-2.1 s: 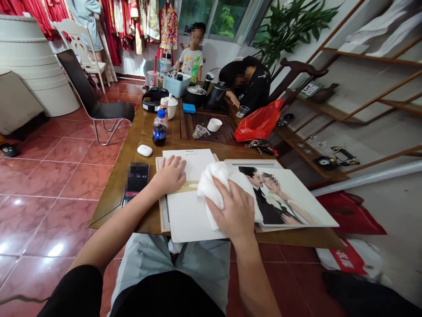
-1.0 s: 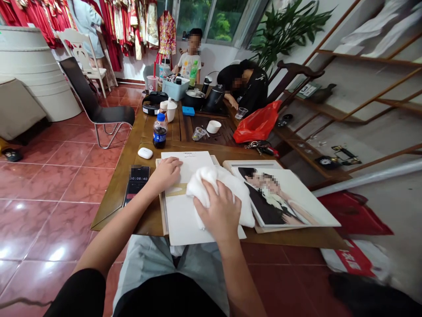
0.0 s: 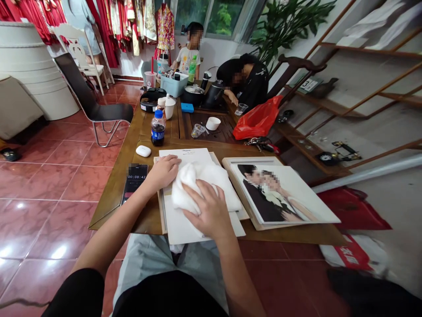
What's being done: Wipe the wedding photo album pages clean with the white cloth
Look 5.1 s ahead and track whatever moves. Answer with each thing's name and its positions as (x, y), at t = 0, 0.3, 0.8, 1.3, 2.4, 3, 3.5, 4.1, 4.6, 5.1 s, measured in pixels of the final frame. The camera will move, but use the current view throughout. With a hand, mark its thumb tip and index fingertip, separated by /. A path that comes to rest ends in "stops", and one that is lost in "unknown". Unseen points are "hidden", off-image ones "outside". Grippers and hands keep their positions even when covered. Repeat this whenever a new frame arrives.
white cloth: (203, 186) (205, 184) (214, 187) (211, 174) (206, 169) (204, 162) (204, 160) (177, 159) (192, 157) (195, 158)
left hand: (176, 163)/(182, 162) (175, 164)/(182, 162) (183, 172)/(183, 164) (184, 174)/(184, 164) (184, 174)/(183, 164) (184, 175)/(182, 171) (199, 215)/(207, 195) stops
right hand: (183, 205)/(182, 184) (185, 201)/(186, 182) (193, 196)/(199, 177) (194, 181)/(195, 165) (196, 180)/(191, 167) (191, 170)/(189, 156) (191, 168)/(191, 154) (179, 178)/(164, 166) (194, 176)/(179, 163) (197, 176)/(183, 163)

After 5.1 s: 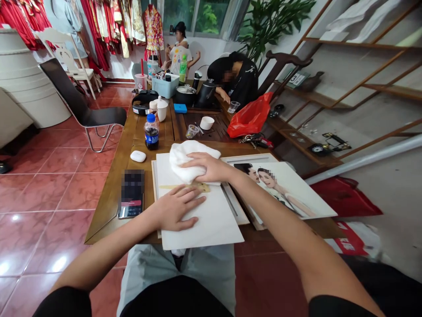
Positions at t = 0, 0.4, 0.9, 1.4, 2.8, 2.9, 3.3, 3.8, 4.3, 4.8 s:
white cloth: (191, 161) (183, 159) (197, 159) (208, 168) (224, 209) (218, 209) (197, 212) (205, 211) (222, 204) (192, 213)
right hand: (194, 179)/(179, 167) (184, 179)/(169, 167) (197, 178)/(184, 166) (213, 188)/(199, 173) (220, 246)/(207, 224) (213, 249)/(199, 226) (192, 259)/(180, 232) (196, 253)/(185, 229) (215, 240)/(205, 219) (184, 258)/(173, 234)

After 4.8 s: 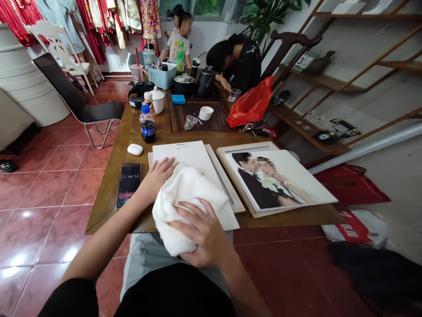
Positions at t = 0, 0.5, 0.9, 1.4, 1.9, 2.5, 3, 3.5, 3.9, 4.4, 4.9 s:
white cloth: (187, 203) (208, 195) (208, 192) (200, 190) (221, 188) (210, 194) (191, 202) (221, 194) (186, 205) (221, 193) (203, 192)
right hand: (179, 245)/(168, 223) (195, 229)/(187, 210) (193, 225)/(188, 206) (182, 223)/(179, 203) (206, 213)/(201, 197) (194, 228)/(188, 209) (179, 242)/(170, 220) (210, 225)/(205, 206) (173, 246)/(166, 224) (205, 217)/(202, 200) (184, 221)/(182, 202)

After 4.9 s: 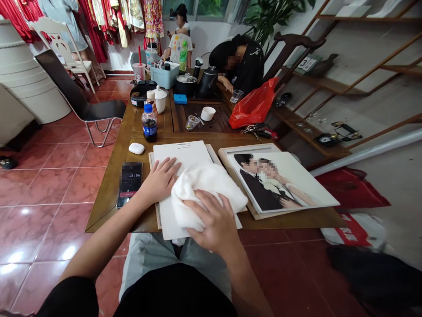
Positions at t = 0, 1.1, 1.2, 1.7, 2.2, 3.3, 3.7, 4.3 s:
white cloth: (204, 192) (219, 190) (214, 192) (216, 194) (193, 200) (189, 205) (254, 211) (295, 172)
left hand: (176, 177)/(180, 165) (174, 176)/(180, 165) (174, 176)/(179, 165) (174, 175)/(180, 165) (175, 176)/(180, 164) (176, 177)/(180, 164) (177, 175)/(183, 167) (214, 169)/(216, 164)
right hand: (185, 221)/(183, 202) (205, 217)/(201, 199) (198, 223)/(192, 203) (202, 226)/(196, 206) (179, 239)/(173, 216) (172, 249)/(164, 222) (248, 248)/(237, 220) (271, 185)/(265, 168)

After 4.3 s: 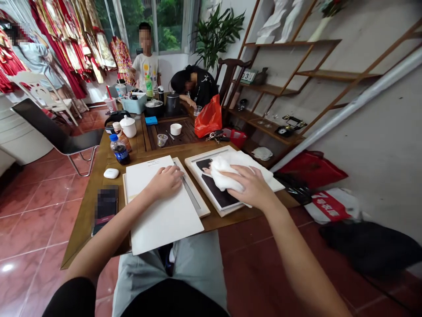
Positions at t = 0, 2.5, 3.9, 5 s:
dark wedding photo board with white back: (160, 201) (151, 181) (163, 194) (162, 197)
left hand: (180, 181)/(183, 175) (91, 201)/(98, 190) (126, 193)/(129, 196) unknown
right hand: (229, 185)/(221, 172) (165, 196)/(162, 185) (195, 232)/(181, 212) (153, 229)/(150, 199)

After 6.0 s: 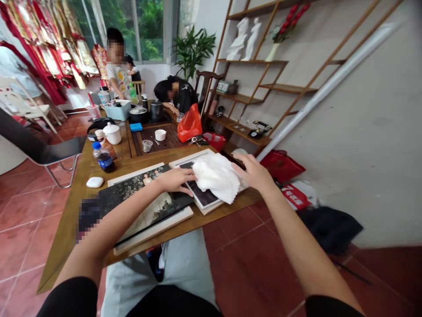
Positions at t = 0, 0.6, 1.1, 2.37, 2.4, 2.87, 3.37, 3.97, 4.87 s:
white cloth: (216, 176) (216, 176) (216, 176) (175, 185) (172, 185) (154, 197) (152, 199) (147, 202) (168, 198)
close-up couple portrait board: (210, 179) (216, 170) (218, 172) (168, 199) (165, 197) (152, 202) (151, 201) (144, 203) (152, 203)
left hand: (195, 195)/(198, 184) (198, 184)/(202, 182) (192, 183)/(199, 183) (127, 208)/(140, 199) (124, 208)/(137, 199) (113, 213)/(128, 210) (112, 211)/(124, 210) (93, 211)/(98, 204) (136, 188)/(134, 178)
right hand: (232, 164)/(232, 156) (227, 163)/(225, 163) (229, 163)/(227, 164) (182, 166)/(186, 169) (179, 167)/(183, 170) (169, 183)/(175, 183) (169, 184)/(176, 185) (158, 208)/(153, 187) (169, 213)/(168, 183)

